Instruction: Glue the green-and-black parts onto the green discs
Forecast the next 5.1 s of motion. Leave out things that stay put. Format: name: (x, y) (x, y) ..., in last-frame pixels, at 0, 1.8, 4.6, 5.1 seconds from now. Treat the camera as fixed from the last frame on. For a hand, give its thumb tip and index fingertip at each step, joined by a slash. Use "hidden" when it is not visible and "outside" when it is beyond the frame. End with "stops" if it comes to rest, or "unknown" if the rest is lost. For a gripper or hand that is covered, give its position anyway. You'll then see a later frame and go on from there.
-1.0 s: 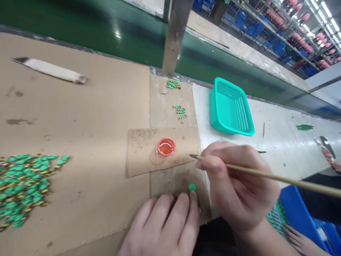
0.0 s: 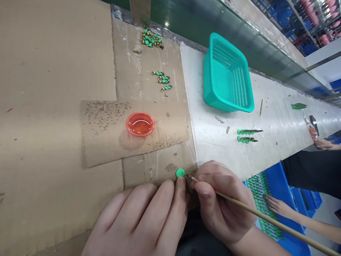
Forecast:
wooden glue applicator stick with metal tip: (258, 214) (249, 216) (271, 212) (262, 205)
right hand: (202, 183)/(195, 190) (209, 192)/(197, 192) (205, 185)/(201, 188) (202, 182)/(197, 189)

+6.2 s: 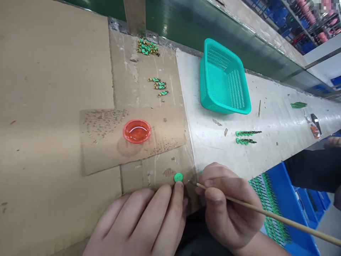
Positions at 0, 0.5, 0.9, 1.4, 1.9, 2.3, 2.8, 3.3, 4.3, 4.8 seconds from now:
wooden glue applicator stick with metal tip: (264, 212) (208, 204) (216, 221) (236, 210) (236, 208) (196, 196) outside (245, 177) (229, 154) (229, 161)
small green-and-black part: hidden hidden hidden hidden hidden (160, 254) outside (178, 194) (182, 182) (183, 182)
left hand: (175, 204)/(180, 191) (176, 214)/(182, 208) unknown
right hand: (211, 192)/(203, 192) (188, 192)/(176, 203) (198, 218)/(191, 214) (218, 205)/(213, 197) (217, 191)/(213, 195) (183, 191)/(179, 198) unknown

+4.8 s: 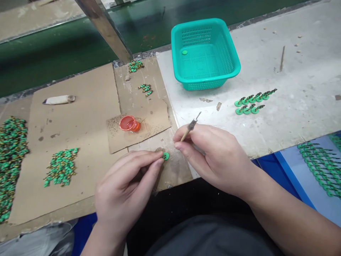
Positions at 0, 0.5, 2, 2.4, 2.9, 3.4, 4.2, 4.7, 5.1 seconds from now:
wooden glue applicator stick with metal tip: (188, 131) (203, 125) (193, 127) (178, 133) (173, 134) (173, 132) (161, 138) (198, 127) (179, 128)
left hand: (160, 162)/(164, 158) (155, 151)/(153, 153) (162, 164)/(167, 161) (159, 163)/(164, 159) stops
right hand: (177, 146)/(176, 148) (183, 146)/(182, 150) (180, 148)/(177, 152) (169, 155)/(164, 157) (165, 161)/(157, 158) (165, 159)/(154, 157) (165, 162)/(162, 168) (177, 149)/(172, 154) (171, 151)/(164, 157)

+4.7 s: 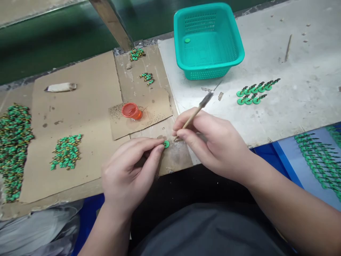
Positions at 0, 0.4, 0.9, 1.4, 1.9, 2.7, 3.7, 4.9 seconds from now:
wooden glue applicator stick with metal tip: (198, 111) (179, 113) (165, 116) (189, 111) (214, 117) (207, 122) (177, 136) (218, 121)
green disc: (166, 144) (166, 144) (166, 145) (165, 144) (134, 217) (155, 162) (162, 153) (152, 172)
small green-and-black part: (164, 144) (164, 144) (164, 144) (163, 143) (126, 203) (151, 159) (160, 151) (147, 167)
left hand: (160, 148)/(166, 145) (159, 150)/(166, 145) (158, 150)/(165, 143) (158, 146)/(162, 144) (121, 191)/(131, 193) (144, 159)/(151, 161) (157, 154)/(165, 151) (140, 160)/(147, 165)
right hand: (177, 132)/(172, 137) (171, 135)/(164, 141) (167, 139)/(160, 147) (173, 130)/(169, 135) (194, 130)/(194, 135) (193, 132)/(191, 138) (164, 152)/(162, 160) (202, 130)/(202, 132)

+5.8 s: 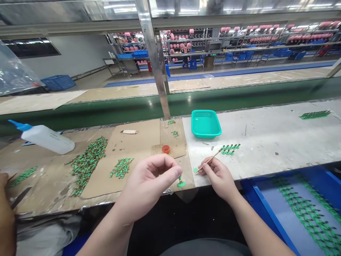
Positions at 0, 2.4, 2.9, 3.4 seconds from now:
wooden glue applicator stick with metal tip: (209, 160) hidden (245, 206) (200, 177)

